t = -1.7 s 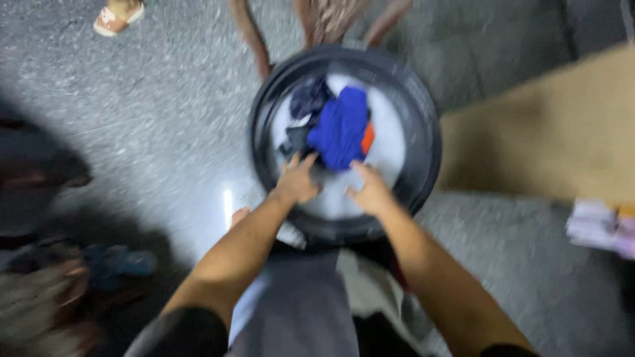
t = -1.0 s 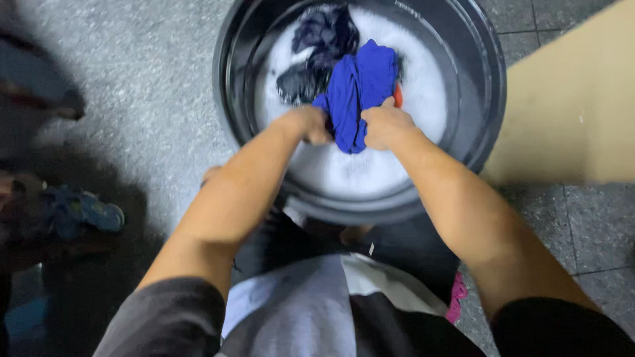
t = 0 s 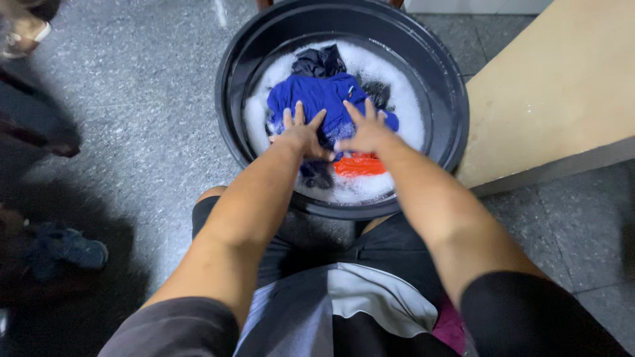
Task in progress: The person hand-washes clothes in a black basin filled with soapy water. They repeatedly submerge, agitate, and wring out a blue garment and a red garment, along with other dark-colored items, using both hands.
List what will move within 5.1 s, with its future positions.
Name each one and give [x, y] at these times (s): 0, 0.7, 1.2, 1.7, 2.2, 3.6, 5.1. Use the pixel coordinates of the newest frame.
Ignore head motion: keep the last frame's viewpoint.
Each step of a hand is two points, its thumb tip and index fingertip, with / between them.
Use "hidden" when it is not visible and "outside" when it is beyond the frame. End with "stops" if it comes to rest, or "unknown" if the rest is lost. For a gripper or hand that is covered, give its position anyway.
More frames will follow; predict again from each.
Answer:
blue garment: [322, 107] [318, 103] [379, 104] [345, 103] [322, 111] [327, 128] [321, 119]
left hand: [331, 162]/[325, 111] [308, 149]/[302, 117] [359, 136]/[365, 117] [331, 142]/[327, 136] [310, 140]/[306, 133] [269, 83]/[233, 54] [205, 52]/[157, 77]
right hand: [341, 150]/[349, 105] [330, 162]/[343, 118] [394, 158]/[400, 121] [367, 144]/[374, 112] [332, 145]/[345, 129] [331, 156]/[339, 137] [334, 151]/[341, 139]

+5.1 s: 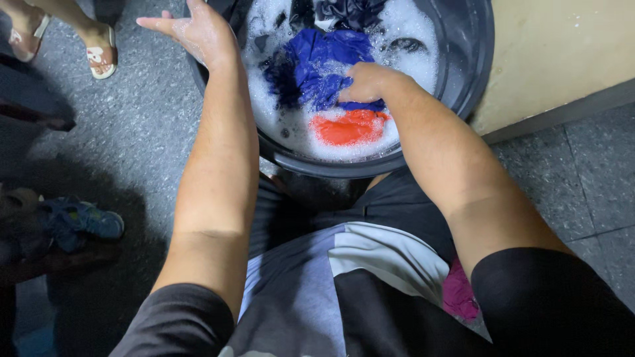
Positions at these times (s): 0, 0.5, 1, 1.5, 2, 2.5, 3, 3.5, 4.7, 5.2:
blue garment: [325, 64] [327, 60] [329, 65] [360, 80] [351, 71] [342, 77] [320, 41] [338, 61] [329, 64] [332, 59]
right hand: [341, 100]/[349, 86] [342, 96]/[352, 78] [346, 98]/[353, 77] [379, 90]/[387, 66] [457, 41]/[451, 23] [453, 43]/[446, 16] [360, 88]/[370, 71] [374, 89]/[386, 71] [365, 102]/[367, 92] [365, 100]/[366, 95]

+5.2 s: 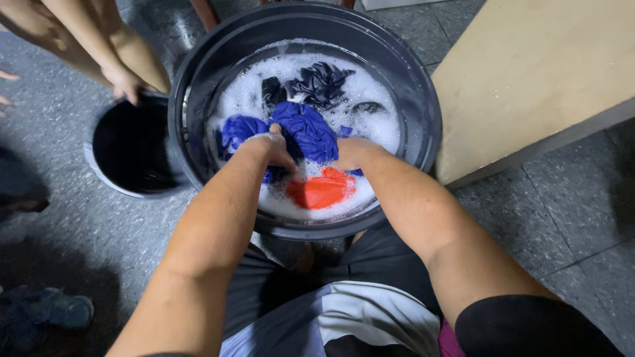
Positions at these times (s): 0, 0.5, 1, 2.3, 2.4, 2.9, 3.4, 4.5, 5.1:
blue garment: [300, 133] [301, 133] [298, 132] [301, 135] [301, 135] [302, 136] [303, 135] [283, 124] [283, 128]
left hand: [296, 171]/[269, 128] [293, 159]/[269, 120] [292, 158]/[268, 122] [295, 162]/[274, 129] [295, 161]/[272, 127] [295, 161]/[277, 130] [296, 161]/[277, 131] [182, 81]/[189, 79] [300, 121]/[311, 122]
right hand: [335, 165]/[336, 160] [343, 167]/[338, 160] [343, 169]/[341, 158] [345, 162]/[343, 154] [344, 162]/[342, 155] [344, 161]/[341, 152] [344, 163]/[342, 154] [352, 80]/[351, 77] [327, 94]/[320, 75]

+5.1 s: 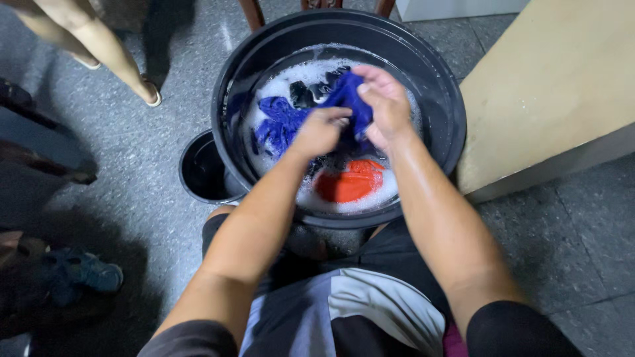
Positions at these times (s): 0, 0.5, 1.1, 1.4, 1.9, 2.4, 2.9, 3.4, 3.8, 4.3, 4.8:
blue garment: [317, 117] [337, 142] [314, 133] [300, 166] [286, 120] [346, 135] [338, 149] [347, 147] [339, 150] [352, 150] [370, 155]
left hand: [333, 113]/[344, 115] [307, 87]/[317, 91] [316, 77]/[330, 78] [306, 81]/[319, 82] [303, 70]/[323, 66] [330, 140]/[329, 143] [329, 107]/[334, 64] [339, 109]/[353, 106] [320, 126]/[327, 116] [354, 111]/[361, 119] [414, 169]/[441, 161]
right hand: [362, 86]/[358, 68] [435, 121]/[415, 112] [337, 149]/[323, 139] [378, 238]/[384, 229] [332, 178]/[335, 169] [397, 85]/[395, 96] [352, 138]/[353, 117] [384, 111]/[390, 101] [388, 120]/[383, 118] [406, 109]/[413, 101] [376, 151]/[380, 154]

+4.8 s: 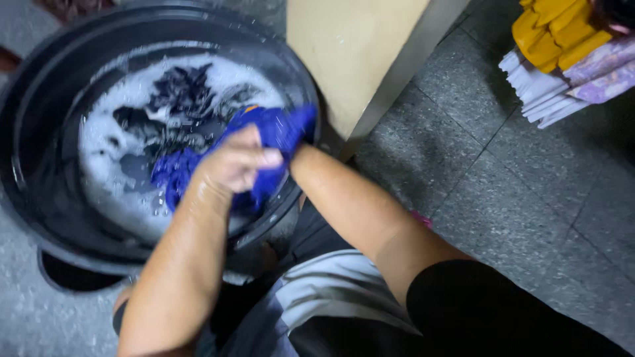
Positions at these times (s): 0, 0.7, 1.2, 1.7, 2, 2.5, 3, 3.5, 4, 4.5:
blue garment: [243, 154] [236, 132] [232, 136] [230, 138] [228, 117] [243, 130] [242, 151] [249, 107] [204, 149] [194, 146]
left hand: [276, 159]/[300, 134] [226, 117]/[226, 83] [210, 105]/[210, 86] [166, 86]/[183, 80] [173, 91]/[199, 86] [215, 100]/[216, 99] [220, 147]/[236, 121] [200, 105]/[210, 123] [143, 149]/[136, 120] [149, 167]/[166, 152]
right hand: [254, 140]/[261, 139] [235, 99]/[228, 115] [233, 105]/[225, 120] [274, 61]/[268, 49] [293, 107]/[282, 94] [288, 101]/[282, 61] [259, 76]/[240, 69] outside [257, 136]/[249, 130] [236, 108]/[226, 116]

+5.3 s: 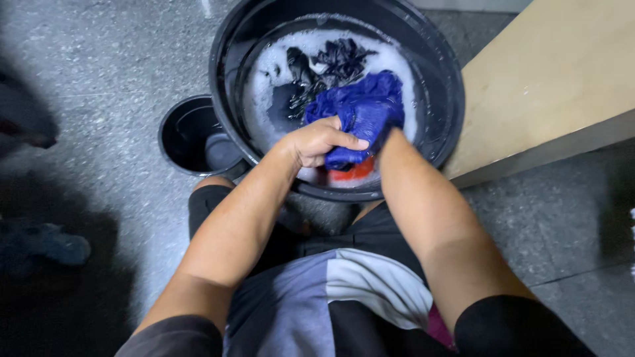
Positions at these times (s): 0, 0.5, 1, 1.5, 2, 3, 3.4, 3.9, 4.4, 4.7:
blue garment: [362, 117] [351, 109] [342, 117] [332, 128] [340, 125] [338, 118] [350, 95] [365, 101] [339, 97] [352, 93]
left hand: [362, 147]/[371, 135] [328, 107]/[350, 107] [520, 204]/[503, 159] unknown
right hand: [343, 107]/[338, 106] [338, 104]/[334, 102] [332, 113]/[331, 112] [328, 119]/[328, 119] [331, 126]/[332, 125] [390, 84]/[385, 74] [387, 114]/[393, 61] [321, 89]/[314, 96] [355, 103]/[359, 91] [391, 65]/[379, 64]

